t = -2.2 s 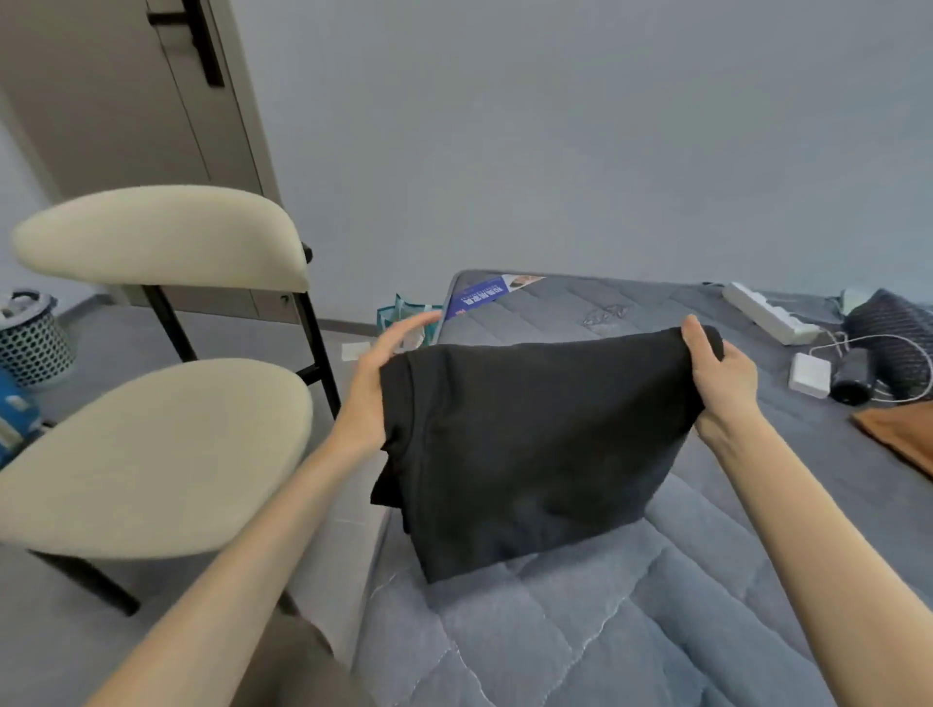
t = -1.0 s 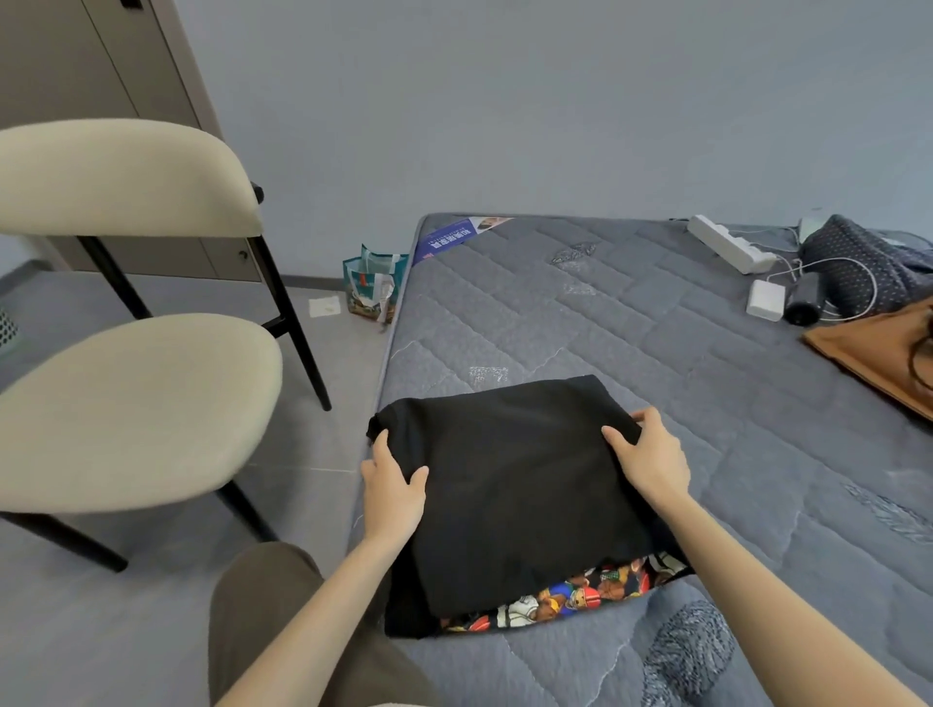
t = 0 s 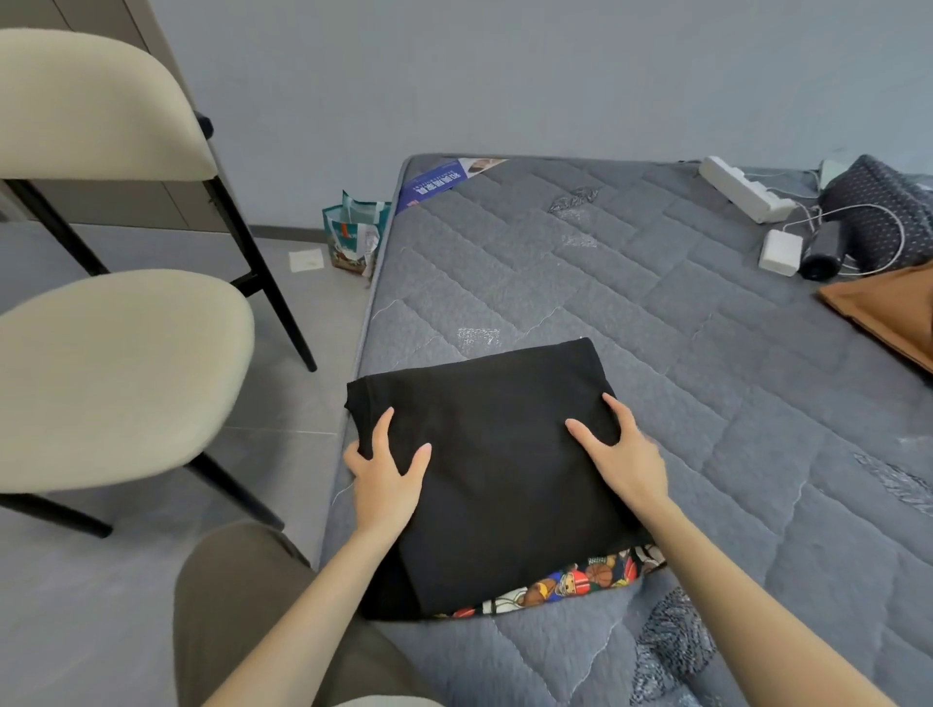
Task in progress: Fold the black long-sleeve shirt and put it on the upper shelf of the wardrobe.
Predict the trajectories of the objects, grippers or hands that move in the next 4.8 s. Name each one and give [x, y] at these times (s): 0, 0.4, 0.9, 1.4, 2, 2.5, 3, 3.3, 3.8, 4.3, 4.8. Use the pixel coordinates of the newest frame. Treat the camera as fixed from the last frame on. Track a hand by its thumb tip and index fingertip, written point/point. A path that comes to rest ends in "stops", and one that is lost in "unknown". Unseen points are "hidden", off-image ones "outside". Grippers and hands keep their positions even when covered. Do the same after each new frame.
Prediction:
black long-sleeve shirt: [499, 478] [474, 452] [473, 461] [260, 411] outside hidden hidden hidden hidden hidden hidden
left hand: [427, 444]/[390, 409] [411, 458]/[343, 429] [377, 427]/[314, 401] [54, 399]/outside outside unknown
right hand: [573, 416]/[607, 393] [529, 366]/[559, 327] [517, 403]/[549, 364] [294, 319]/[345, 244] outside unknown

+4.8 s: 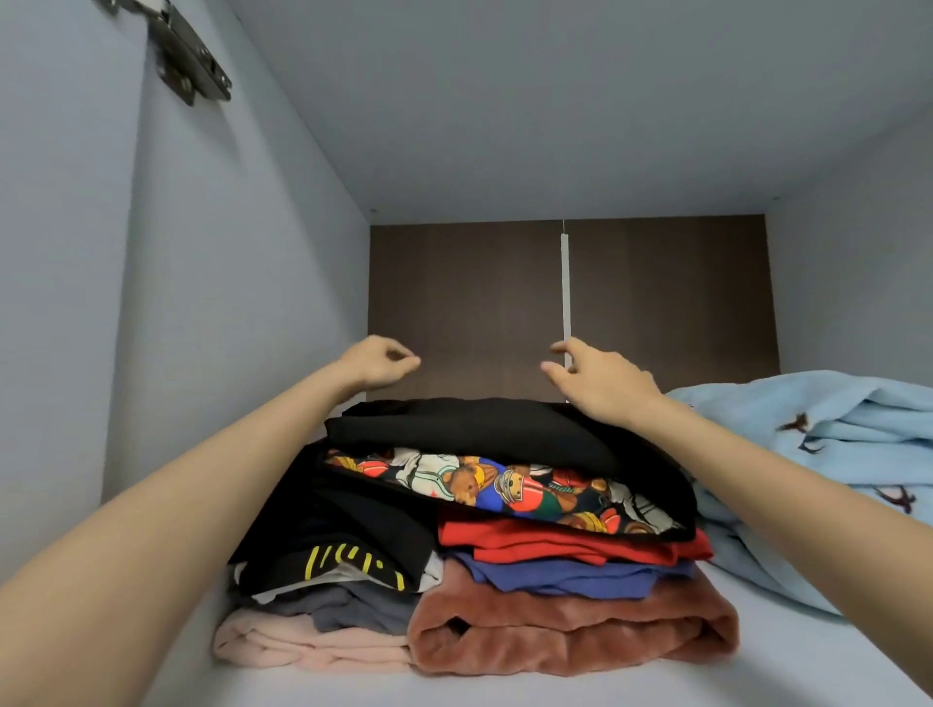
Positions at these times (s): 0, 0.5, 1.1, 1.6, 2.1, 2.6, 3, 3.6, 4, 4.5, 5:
black long-sleeve shirt: [503, 459] [490, 464] [519, 424] stops
plain white wardrobe door: [61, 292] [61, 292] [61, 292] [61, 292] [61, 292] outside outside outside outside outside hidden
left hand: [419, 356]/[415, 357] [460, 410]/[453, 397] [561, 504]/[550, 410] unknown
right hand: [544, 358]/[553, 343] [518, 403]/[525, 402] [816, 542]/[760, 491] unknown

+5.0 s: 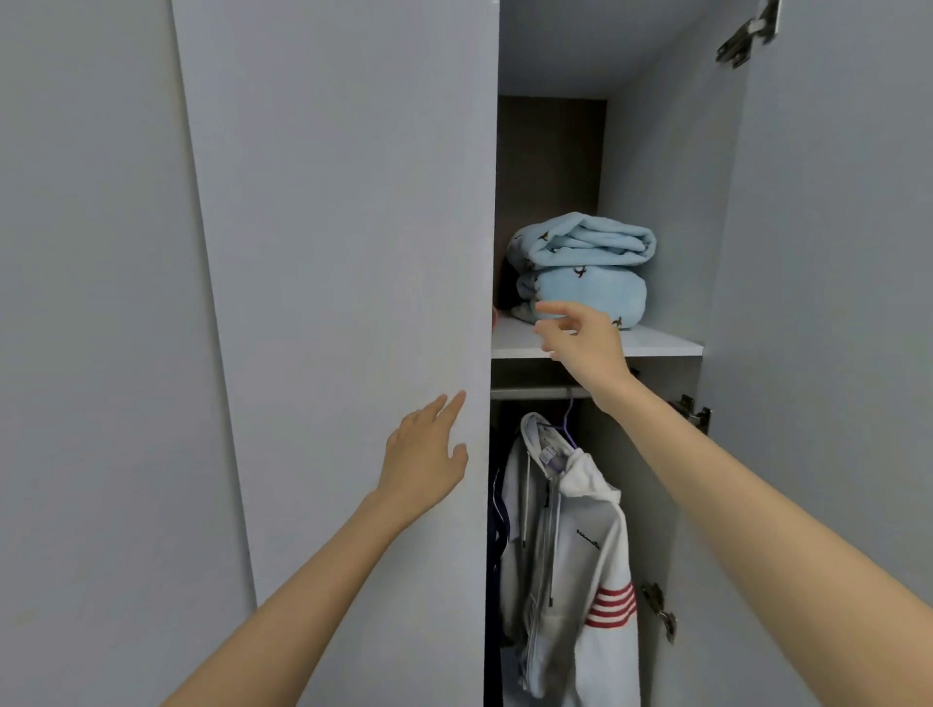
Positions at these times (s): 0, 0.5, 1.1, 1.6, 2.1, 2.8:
white wardrobe door with black handle: [824, 350] [824, 350] [847, 431] [760, 452] [631, 400] [620, 364]
left hand: [460, 438]/[457, 384] [754, 534]/[729, 447] outside [929, 612]/[858, 490] [587, 509]/[551, 478] [508, 440]/[466, 372]
right hand: [541, 322]/[536, 305] [911, 402]/[891, 363] outside outside/[918, 478] [584, 431]/[590, 396] [498, 376]/[512, 361]

